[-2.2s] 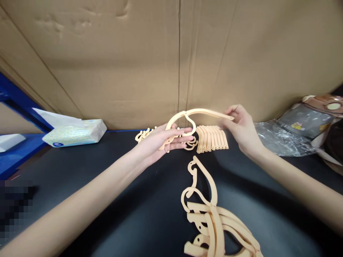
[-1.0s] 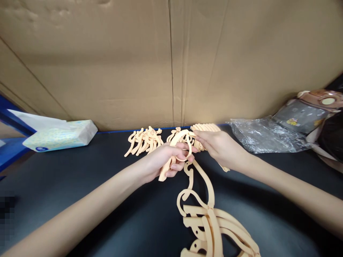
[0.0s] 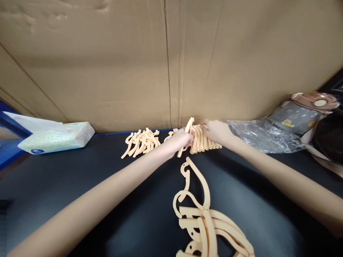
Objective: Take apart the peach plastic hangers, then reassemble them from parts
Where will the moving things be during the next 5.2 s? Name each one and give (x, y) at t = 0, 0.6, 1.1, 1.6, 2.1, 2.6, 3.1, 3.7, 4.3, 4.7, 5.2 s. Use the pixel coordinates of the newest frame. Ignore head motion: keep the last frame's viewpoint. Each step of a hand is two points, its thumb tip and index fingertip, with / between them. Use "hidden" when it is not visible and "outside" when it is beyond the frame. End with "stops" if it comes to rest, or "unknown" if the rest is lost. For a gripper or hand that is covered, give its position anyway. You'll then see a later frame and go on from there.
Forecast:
peach plastic hanger: (188, 127) (190, 123) (197, 118) (225, 139) (192, 116) (192, 134) (219, 119) (211, 136) (215, 136) hidden hidden
peach plastic hanger: (206, 208) (206, 208) (206, 208) (206, 208) (206, 208) (206, 208) (206, 208) (206, 208) (206, 208) (208, 183) (225, 159)
peach hanger hook: hidden hidden (171, 128) (178, 135) hidden hidden hidden hidden hidden hidden hidden
peach hanger end piece: hidden hidden hidden hidden (172, 135) (182, 135) (135, 137) (130, 140) hidden hidden hidden
left hand: (193, 144)/(196, 135) (192, 113)/(189, 131) (177, 119)/(176, 130) (178, 133)/(175, 142) (182, 127)/(184, 134) (183, 128)/(187, 138) (142, 130)/(141, 134) (137, 134)/(135, 132) (184, 170)/(178, 175) (191, 145)/(188, 152) (183, 127)/(184, 141)
right hand: (203, 126)/(203, 126) (194, 120)/(191, 136) (197, 119)/(193, 115) (202, 119)/(198, 126) (207, 116)/(215, 107) (194, 135)/(190, 136) (218, 117)/(216, 115) (214, 142)/(207, 142) (203, 158)/(205, 155) (194, 153)/(196, 143) (196, 128)/(201, 137)

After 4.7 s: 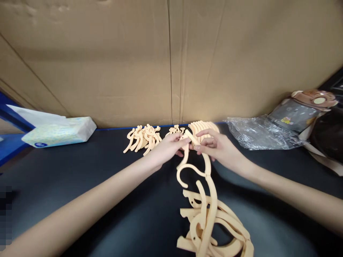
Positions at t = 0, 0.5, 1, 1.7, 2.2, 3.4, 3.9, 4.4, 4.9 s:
peach plastic hanger: (208, 176) (225, 152) (242, 131) (181, 114) (193, 121) (169, 130) (169, 132) (168, 133) (167, 140)
peach hanger end piece: hidden (180, 130) (139, 130) hidden hidden hidden hidden hidden hidden
peach hanger arm piece: hidden hidden hidden hidden (211, 137) (215, 128) (217, 132) stops
left hand: (192, 140)/(189, 147) (184, 121)/(185, 135) (143, 124)/(142, 126) (175, 140)/(175, 133) (182, 134)/(184, 137) (178, 127)/(178, 133) (179, 127)/(178, 133) (178, 127)/(177, 133) (173, 123)/(177, 135)
right hand: (195, 147)/(196, 138) (197, 123)/(202, 132) (207, 115)/(209, 120) (204, 126)/(212, 124) (198, 126)/(198, 119) (209, 121)/(212, 129) (212, 122)/(208, 121) (218, 119)/(215, 116) (214, 119)/(214, 121)

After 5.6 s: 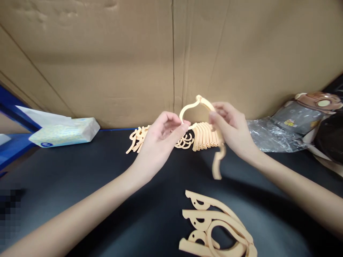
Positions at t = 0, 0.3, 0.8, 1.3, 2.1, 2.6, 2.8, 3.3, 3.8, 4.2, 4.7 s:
peach plastic hanger: (215, 121) (227, 136) (229, 135) (231, 137) (195, 141) (215, 124) (227, 121) (218, 135) stops
peach hanger hook: (184, 112) (179, 150) (184, 137) (184, 139) hidden hidden hidden hidden hidden hidden hidden
peach hanger end piece: hidden hidden hidden hidden (178, 155) (163, 128) (135, 131) (136, 139) hidden hidden hidden
left hand: (188, 124)/(184, 126) (186, 127)/(183, 146) (185, 132)/(184, 141) (186, 120)/(183, 130) (183, 139)/(188, 146) (169, 118)/(169, 127) (141, 117)/(141, 124) (144, 132)/(138, 132) (171, 143)/(167, 145) (193, 197)/(192, 182) (192, 194)/(191, 193)
right hand: (211, 113)/(206, 113) (203, 130)/(198, 128) (209, 114)/(209, 126) (225, 101)/(219, 106) (204, 142)/(199, 145) (211, 118)/(209, 128) (223, 119)/(222, 119) (222, 136)/(218, 135) (223, 138)/(215, 135) (226, 136)/(223, 134) (205, 185)/(210, 182)

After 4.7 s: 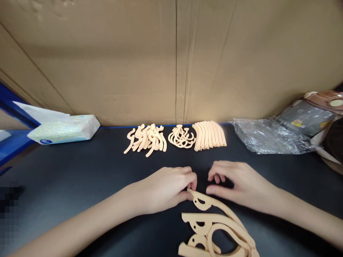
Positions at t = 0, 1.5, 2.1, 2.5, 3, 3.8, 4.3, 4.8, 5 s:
peach plastic hanger: (230, 213) (232, 184) (246, 155) (214, 144) (184, 123) (189, 151) (185, 149) (177, 150) (175, 153)
peach hanger end piece: hidden (178, 176) (148, 129) hidden hidden hidden hidden hidden hidden
peach hanger arm piece: hidden hidden hidden hidden hidden (225, 131) (223, 132) (222, 133) (222, 138)
left hand: (194, 196)/(192, 195) (186, 143)/(181, 162) (153, 118)/(148, 131) (165, 116)/(169, 130) (190, 142)/(186, 139) (192, 166)/(192, 159) (193, 161)/(194, 157) (188, 135)/(188, 150) (188, 132)/(181, 145)
right hand: (207, 188)/(212, 184) (207, 150)/(198, 149) (208, 133)/(216, 144) (228, 121)/(230, 123) (209, 137)/(214, 130) (222, 124)/(219, 132) (220, 124)/(219, 125) (219, 120)/(218, 127) (209, 121)/(210, 131)

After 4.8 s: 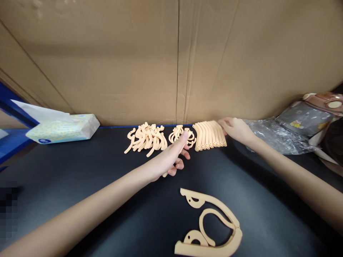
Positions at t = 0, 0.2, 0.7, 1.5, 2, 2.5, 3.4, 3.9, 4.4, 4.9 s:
peach plastic hanger: (178, 150) (176, 153) (198, 140) (236, 162) (211, 122) (198, 138) (214, 131) (213, 130) hidden hidden
peach plastic hanger: (238, 228) (238, 228) (238, 228) (238, 228) (238, 228) (238, 228) (238, 228) (238, 228) (226, 212) (225, 204)
peach hanger hook: hidden hidden (184, 142) (193, 150) hidden hidden hidden hidden hidden hidden
peach hanger end piece: hidden hidden hidden hidden hidden (185, 155) (150, 131) hidden hidden hidden
left hand: (190, 135)/(189, 151) (190, 132)/(182, 145) (187, 129)/(194, 138) (189, 139)/(187, 149) (191, 124)/(197, 143) (189, 135)/(187, 146) (158, 120)/(153, 123) (194, 196)/(195, 180) (187, 168)/(186, 175) (187, 174)/(184, 175)
right hand: (220, 121)/(219, 127) (210, 121)/(211, 132) (196, 139)/(198, 134) (205, 135)/(208, 146) (229, 112)/(236, 109) (205, 142)/(198, 140) (216, 133)/(210, 134) (211, 140)/(204, 139) (196, 171)/(198, 169) (201, 178)/(197, 180)

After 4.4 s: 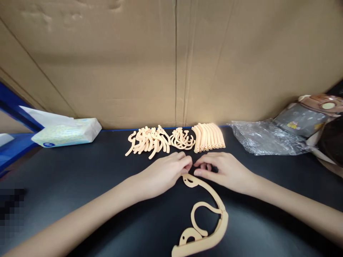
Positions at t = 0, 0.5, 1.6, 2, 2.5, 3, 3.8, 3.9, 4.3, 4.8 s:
peach plastic hanger: (224, 212) (223, 204) (240, 197) (264, 189) (258, 192) (229, 189) (181, 143) (181, 145) (182, 163) (171, 200)
peach hanger end piece: hidden hidden (187, 172) (129, 141) hidden hidden hidden hidden hidden hidden
peach hanger arm piece: hidden hidden hidden hidden hidden hidden hidden hidden (202, 159) (221, 145)
left hand: (186, 169)/(185, 176) (186, 176)/(183, 176) (190, 162)/(186, 175) (132, 124)/(130, 133) (166, 138)/(168, 130) (165, 138)/(167, 141) (191, 156)/(189, 156) (192, 157)/(186, 160) (191, 166)/(195, 178) (197, 173)/(189, 183)
right hand: (195, 172)/(196, 170) (200, 179)/(196, 181) (204, 158)/(199, 163) (211, 150)/(208, 162) (208, 150)/(204, 161) (215, 143)/(213, 150) (215, 156)/(215, 153) (212, 157)/(212, 154) (209, 160)/(193, 154) (211, 134)/(210, 142)

